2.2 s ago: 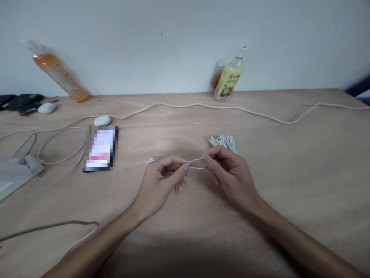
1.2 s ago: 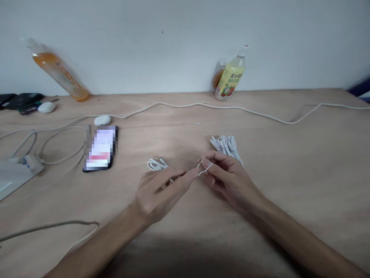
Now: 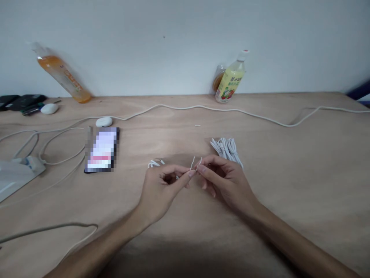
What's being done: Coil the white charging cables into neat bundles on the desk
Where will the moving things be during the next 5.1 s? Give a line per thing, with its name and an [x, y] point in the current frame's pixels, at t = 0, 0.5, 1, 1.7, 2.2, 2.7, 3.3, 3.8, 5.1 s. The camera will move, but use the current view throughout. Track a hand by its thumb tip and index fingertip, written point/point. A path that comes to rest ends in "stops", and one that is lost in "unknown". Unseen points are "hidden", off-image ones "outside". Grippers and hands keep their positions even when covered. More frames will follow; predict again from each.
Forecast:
white USB charging cable: [156, 164] [156, 164] [156, 164] [156, 164] [165, 173] [184, 164] [179, 168] [181, 176] [183, 169]
left hand: [195, 171]/[195, 181] [191, 169]/[191, 179] [190, 167]/[189, 180] [151, 147]/[148, 148] [148, 147]/[146, 147] [157, 144]/[160, 143] [173, 147]/[184, 149] [176, 150]/[190, 146] [185, 157]/[191, 157]
right hand: [196, 164]/[196, 173] [192, 168]/[195, 174] [193, 167]/[198, 174] [193, 174]/[190, 173] [169, 179]/[169, 175] [188, 167]/[186, 170] [192, 170]/[184, 170] [187, 169]/[190, 174] [197, 161]/[199, 162]

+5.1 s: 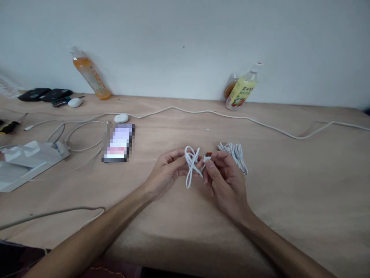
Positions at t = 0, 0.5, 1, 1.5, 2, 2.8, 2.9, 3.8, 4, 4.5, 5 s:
white USB charging cable: [193, 164] [194, 162] [192, 159] [192, 164] [185, 159] [185, 161] [186, 160] [183, 153] [187, 156] [188, 162] [189, 163]
left hand: [194, 155]/[199, 156] [202, 167]/[204, 164] [197, 154]/[200, 167] [200, 158]/[200, 168] [183, 150]/[192, 152] [189, 150]/[192, 155] [190, 148]/[194, 154] [179, 145]/[187, 144] [185, 147]/[190, 150] [193, 149]/[197, 152] [193, 150]/[196, 152]
right hand: [205, 160]/[207, 161] [209, 153]/[204, 154] [200, 164]/[198, 162] [197, 167]/[195, 166] [199, 172]/[195, 161] [198, 174]/[191, 165] [198, 175]/[190, 166] [196, 172]/[195, 156] [203, 167]/[199, 151] [202, 162]/[194, 159] [204, 168]/[195, 165]

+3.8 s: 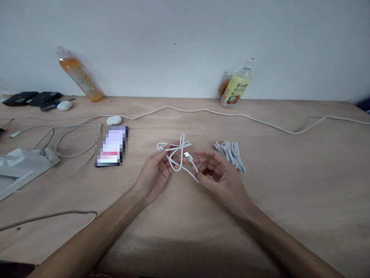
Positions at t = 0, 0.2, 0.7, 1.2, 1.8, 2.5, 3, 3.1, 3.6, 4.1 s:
white USB charging cable: [179, 155] [182, 159] [184, 165] [184, 166] [190, 167] [190, 171] [192, 173] [192, 175] [192, 168] [196, 166]
left hand: [174, 147]/[183, 146] [181, 149]/[186, 152] [188, 151]/[193, 154] [188, 153]/[192, 154] [189, 153]/[197, 159] [187, 152]/[182, 162] [187, 154]/[188, 158] [188, 155]/[188, 157] [188, 160]/[186, 147] [191, 159]/[188, 149]
right hand: [193, 174]/[191, 158] [199, 169]/[195, 152] [198, 164]/[190, 161] [201, 170]/[191, 168] [194, 177]/[187, 177] [198, 171]/[195, 171] [198, 168]/[194, 169] [197, 167]/[192, 169] [202, 163]/[195, 167] [207, 161]/[197, 164]

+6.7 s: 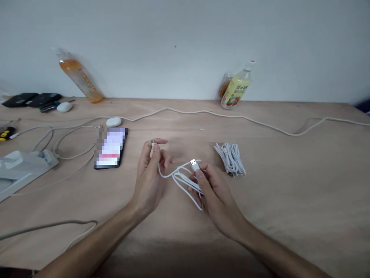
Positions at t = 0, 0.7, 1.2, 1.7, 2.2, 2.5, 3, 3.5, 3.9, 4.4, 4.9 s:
white USB charging cable: [186, 182] [199, 192] [199, 172] [197, 172] [194, 171] [188, 171] [189, 170] [195, 175] stops
left hand: [161, 140]/[166, 144] [162, 138]/[163, 142] [190, 160]/[195, 169] [177, 160]/[183, 167] [191, 166]/[209, 167] [189, 161]/[202, 160] [178, 160]/[193, 157] [189, 166]/[206, 169] [192, 165]/[205, 184] [195, 165]/[200, 183] [192, 164]/[202, 168]
right hand: [193, 167]/[191, 180] [208, 165]/[202, 180] [211, 161]/[201, 165] [209, 165]/[203, 170] [206, 165]/[200, 168] [198, 171]/[191, 177] [203, 166]/[185, 171] [193, 172]/[192, 184] [193, 172]/[190, 180] [194, 169]/[191, 183] [192, 170]/[193, 181]

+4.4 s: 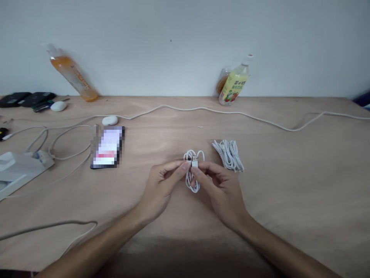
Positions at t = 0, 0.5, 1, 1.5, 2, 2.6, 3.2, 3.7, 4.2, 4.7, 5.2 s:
left hand: [192, 163]/[199, 181] [190, 162]/[201, 166] [186, 157]/[196, 159] [188, 161]/[196, 165] [193, 164]/[199, 165] [192, 165]/[197, 165] [194, 164]/[198, 168] [192, 162]/[197, 163] [195, 164]/[193, 169] [191, 163]/[190, 170] [190, 163]/[189, 170]
right hand: [191, 168]/[190, 181] [190, 168]/[191, 179] [192, 168]/[182, 182] [192, 167]/[190, 171] [194, 166]/[194, 173] [192, 166]/[190, 174] [190, 168]/[189, 173] [190, 170]/[186, 172] [194, 167]/[191, 173] stops

